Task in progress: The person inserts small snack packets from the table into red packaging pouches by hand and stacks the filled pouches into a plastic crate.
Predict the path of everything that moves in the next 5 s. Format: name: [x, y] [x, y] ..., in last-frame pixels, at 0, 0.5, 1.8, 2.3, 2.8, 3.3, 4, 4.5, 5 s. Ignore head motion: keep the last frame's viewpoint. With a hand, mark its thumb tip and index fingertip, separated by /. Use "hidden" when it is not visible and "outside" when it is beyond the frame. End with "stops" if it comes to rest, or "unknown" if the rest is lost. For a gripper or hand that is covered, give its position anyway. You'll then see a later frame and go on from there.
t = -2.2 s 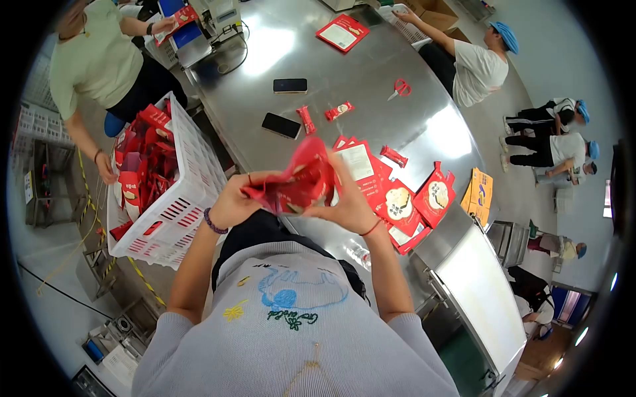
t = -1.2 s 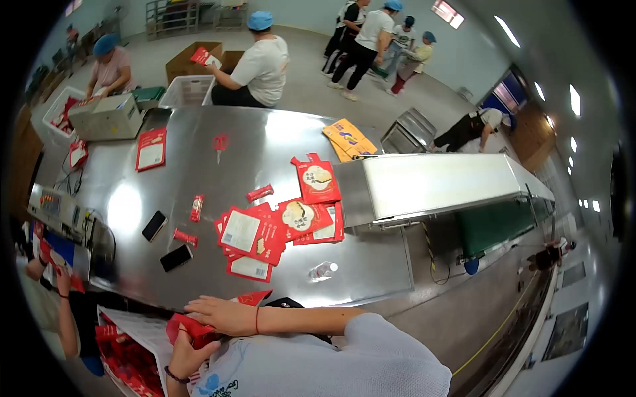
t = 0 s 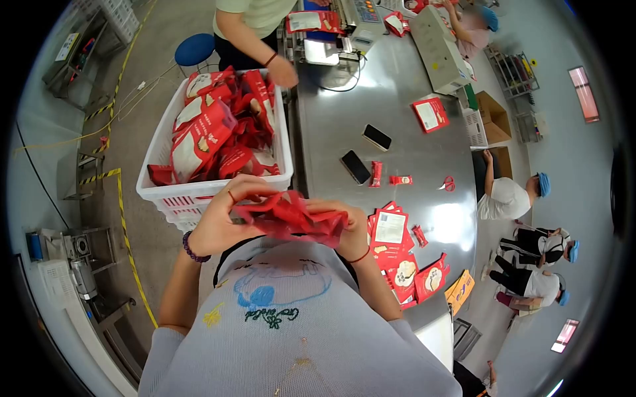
white plastic crate: [217, 139] [217, 139] [217, 139] [217, 139] [217, 139] [217, 139] [217, 166] [218, 161] [224, 157]
red snack pouch: [288, 218] [263, 200] [327, 136] [375, 68] [345, 55] hidden hidden hidden hidden
red snack pouch: [202, 141] [202, 141] [202, 141] [202, 141] [201, 157] [263, 128] [377, 84] [350, 66] [327, 36]
left hand: [264, 231]/[260, 186] [240, 208]/[239, 198] unknown
right hand: [318, 220]/[308, 204] [284, 219]/[267, 187] [366, 110]/[367, 104] [405, 54]/[407, 52] [370, 33]/[371, 29] [288, 140]/[277, 117] [384, 68]/[385, 74] [361, 51]/[363, 54] [350, 33]/[355, 35]

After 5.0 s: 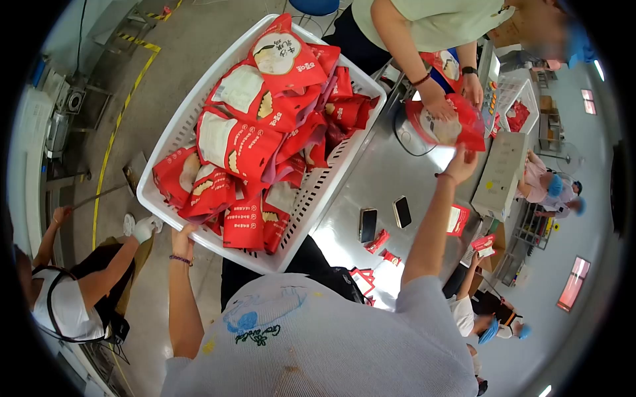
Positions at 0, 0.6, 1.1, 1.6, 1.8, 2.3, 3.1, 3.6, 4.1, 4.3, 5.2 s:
red snack pouch: [237, 145] [237, 145] [237, 145] [304, 201] [333, 164] [449, 113] hidden hidden hidden hidden hidden
red snack pouch: [285, 57] [285, 57] [285, 57] [285, 57] [285, 57] [287, 55] [228, 180] [316, 132] [431, 116] [435, 104] hidden
left hand: [192, 223]/[186, 210] [200, 226]/[194, 210] [241, 192]/[223, 166] [283, 184]/[310, 173] [307, 118]/[309, 108] [241, 61]/[244, 55] [218, 214]/[221, 211] [157, 140]/[163, 133] [168, 177]/[162, 171] [165, 171]/[165, 162] [272, 117]/[274, 107]
right hand: [467, 140]/[468, 141] [344, 151]/[346, 148] [343, 152]/[363, 134] [332, 200]/[316, 175] [381, 181]/[377, 174] [478, 141]/[483, 136] [274, 202]/[254, 193] [398, 136]/[398, 127] [476, 128]/[479, 126] [482, 125]/[483, 122] [449, 152]/[452, 147]

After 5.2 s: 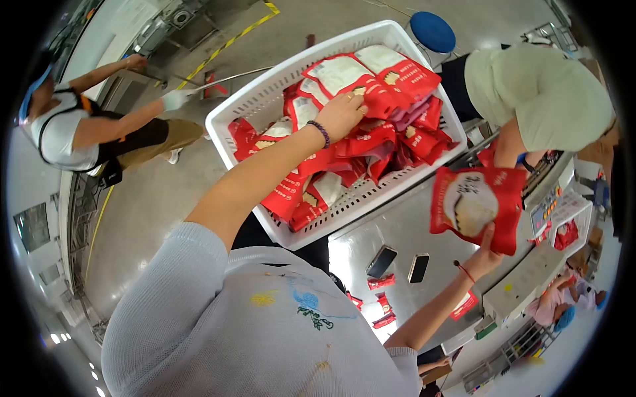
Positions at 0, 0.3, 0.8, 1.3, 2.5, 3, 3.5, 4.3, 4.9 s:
red snack pouch: [477, 206] [499, 215] [502, 207] hidden hidden hidden hidden hidden hidden
red snack pouch: [356, 87] [358, 78] [341, 197] [407, 224] [464, 244] hidden hidden hidden hidden
red snack pouch: hidden hidden hidden hidden [290, 102] [399, 188] [489, 244] [494, 219] hidden
red snack pouch: hidden hidden hidden hidden hidden hidden [360, 126] [381, 143] [423, 194]
left hand: [357, 111]/[363, 104] [316, 84]/[322, 68] [310, 192]/[319, 185] [378, 197]/[388, 196] [236, 73]/[243, 67] [353, 122]/[367, 120] [340, 142]/[362, 126] [343, 114]/[347, 112] [371, 130]/[363, 123]
right hand: [493, 222]/[498, 220] [511, 229]/[513, 230] [516, 221]/[520, 224] [410, 231]/[411, 215] [508, 246]/[505, 248] [416, 209]/[415, 202] [496, 260]/[490, 262] [493, 245]/[503, 248] [457, 223]/[452, 223]

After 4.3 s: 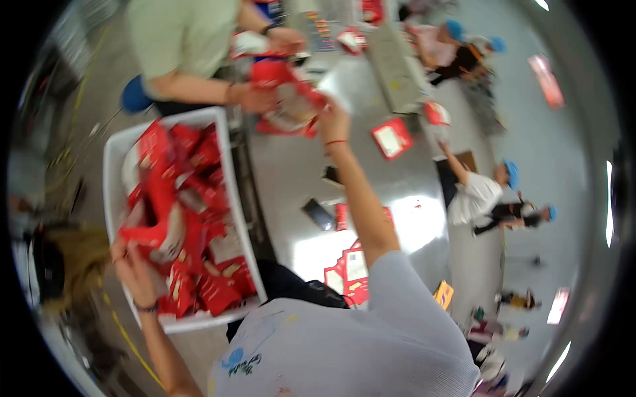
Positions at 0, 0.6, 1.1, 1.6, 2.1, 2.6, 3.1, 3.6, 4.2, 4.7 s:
red snack pouch: [159, 213] [213, 184] [305, 108] [304, 110] [278, 100] hidden hidden hidden hidden hidden
red snack pouch: hidden hidden [156, 250] [157, 269] [172, 257] [245, 179] [329, 122] [312, 114] hidden hidden
red snack pouch: hidden [144, 158] [144, 158] [144, 158] [144, 158] [144, 158] [128, 142] [139, 229] [239, 231] [331, 153]
left hand: [129, 240]/[130, 235] [153, 216]/[150, 218] [153, 268]/[151, 263] [146, 279]/[139, 282] [168, 265]/[156, 264] [150, 175]/[155, 181] [121, 166]/[119, 155] [104, 236]/[104, 220] [185, 247]/[194, 229] [170, 160]/[159, 151]
right hand: [314, 105]/[322, 94] [244, 158]/[247, 161] [335, 98]/[333, 100] [332, 100]/[336, 108] [312, 102]/[320, 88] [268, 169]/[269, 165] [345, 118]/[348, 118] [330, 107]/[332, 109] [262, 221]/[254, 211] [348, 161]/[352, 156]

